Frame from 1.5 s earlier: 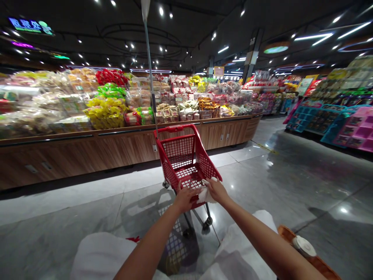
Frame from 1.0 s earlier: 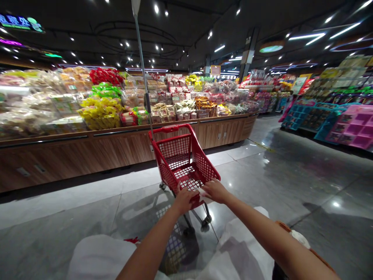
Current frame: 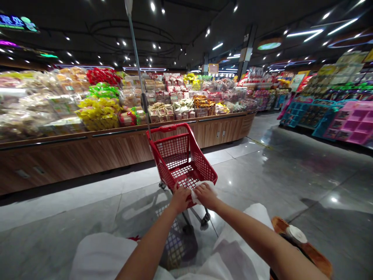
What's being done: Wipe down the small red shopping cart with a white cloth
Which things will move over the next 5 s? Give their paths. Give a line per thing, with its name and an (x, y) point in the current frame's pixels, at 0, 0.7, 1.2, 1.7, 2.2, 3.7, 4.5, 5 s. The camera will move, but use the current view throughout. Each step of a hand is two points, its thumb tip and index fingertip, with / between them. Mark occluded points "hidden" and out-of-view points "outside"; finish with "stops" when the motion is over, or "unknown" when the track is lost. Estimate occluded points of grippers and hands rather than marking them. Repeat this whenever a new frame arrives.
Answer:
small red shopping cart: (181, 162) (180, 165) (180, 164) (178, 167) (177, 168) (178, 169) (182, 174) (182, 175)
white cloth: (200, 192) (199, 196) (204, 192) (194, 201) (192, 195) (190, 197) (171, 182) (188, 185)
left hand: (190, 200)/(192, 197) (187, 207)/(188, 194) (178, 188)/(178, 176) (176, 193)/(176, 180) (178, 193)/(177, 181) (174, 193)/(177, 182) (165, 177)/(165, 176) (172, 178)/(168, 178)
right hand: (196, 197)/(193, 191) (195, 201)/(192, 197) (199, 201)/(196, 193) (191, 204)/(189, 188) (186, 194)/(182, 183) (192, 197)/(191, 192) (172, 182)/(169, 174) (189, 185)/(186, 178)

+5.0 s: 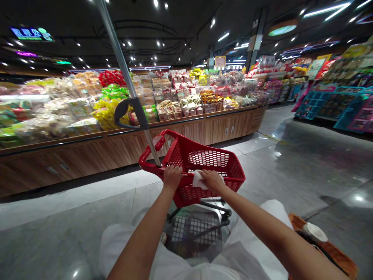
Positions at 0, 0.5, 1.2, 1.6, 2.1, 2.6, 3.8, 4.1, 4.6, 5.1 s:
white cloth: (200, 180) (222, 181) (227, 181) (190, 177) (217, 180) (213, 181) (193, 178) (217, 182) (192, 180) (226, 184)
right hand: (201, 180)/(198, 173) (223, 181)/(221, 174) (229, 181)/(225, 173) (190, 179)/(188, 170) (219, 179)/(214, 173) (216, 181)/(212, 174) (191, 179)/(187, 170) (220, 182)/(214, 176) (188, 178)/(185, 170) (229, 183)/(226, 177)

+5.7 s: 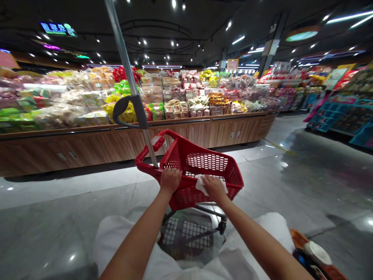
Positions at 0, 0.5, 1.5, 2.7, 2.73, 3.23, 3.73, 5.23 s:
small red shopping cart: (191, 171) (191, 172) (192, 173) (199, 169) (199, 168) (200, 160) (194, 157) (197, 164)
white cloth: (203, 184) (189, 181) (192, 182) (180, 172) (181, 171) (203, 177) (196, 168) hidden
left hand: (181, 172)/(178, 174) (181, 171)/(179, 174) (181, 174)/(179, 176) (163, 158)/(163, 157) (165, 159)/(166, 157) (190, 163)/(192, 153) (184, 156)/(186, 152) (189, 165)/(189, 160)
right hand: (205, 184)/(202, 178) (188, 180)/(187, 173) (193, 183)/(189, 175) (178, 172)/(174, 163) (180, 172)/(176, 163) (207, 174)/(201, 165) (190, 164)/(188, 159) unknown

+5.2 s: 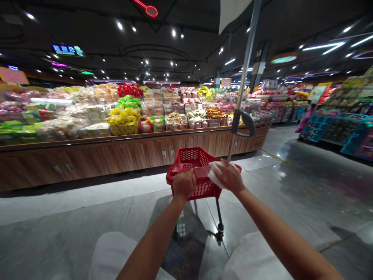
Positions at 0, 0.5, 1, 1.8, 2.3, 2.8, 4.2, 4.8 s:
small red shopping cart: (199, 173) (197, 173) (197, 170) (196, 162) (193, 155) (188, 149) (191, 164) (193, 166)
white cloth: hidden (222, 174) (205, 172) (218, 161) (201, 154) (205, 153) (222, 165) (218, 158)
left hand: (192, 174)/(191, 169) (188, 174)/(189, 169) (186, 171)/(186, 167) (180, 162)/(182, 160) (184, 158)/(184, 163) (197, 158)/(200, 151) (195, 171)/(196, 162) (189, 177)/(187, 174)

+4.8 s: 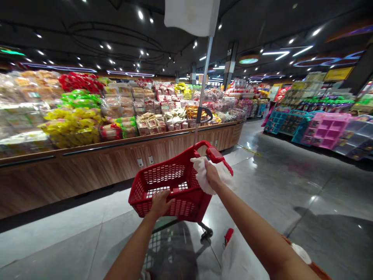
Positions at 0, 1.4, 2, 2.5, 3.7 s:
small red shopping cart: (177, 183) (179, 187) (182, 186) (186, 184) (188, 184)
white cloth: (207, 174) (212, 186) (184, 200) (193, 193) (209, 192)
left hand: (173, 199)/(171, 195) (171, 196)/(169, 198) (175, 200)/(175, 201) (177, 201)/(178, 198) (180, 201)/(182, 197)
right hand: (207, 159)/(200, 165) (209, 192)/(208, 180) (188, 197)/(185, 195) (186, 197)/(187, 195) (207, 191)/(207, 188)

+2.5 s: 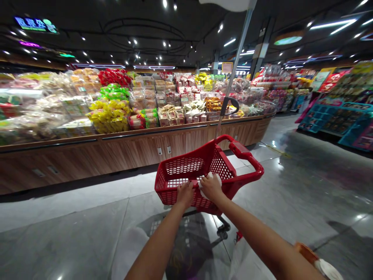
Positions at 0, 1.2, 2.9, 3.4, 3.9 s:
small red shopping cart: (202, 175) (204, 175) hidden (217, 170) (223, 170)
white cloth: (209, 184) (225, 185) (186, 196) (216, 195) (216, 208)
right hand: (201, 186)/(203, 185) (224, 184)/(223, 182) (187, 195)/(187, 191) (214, 197)/(208, 193) (211, 207)/(210, 206)

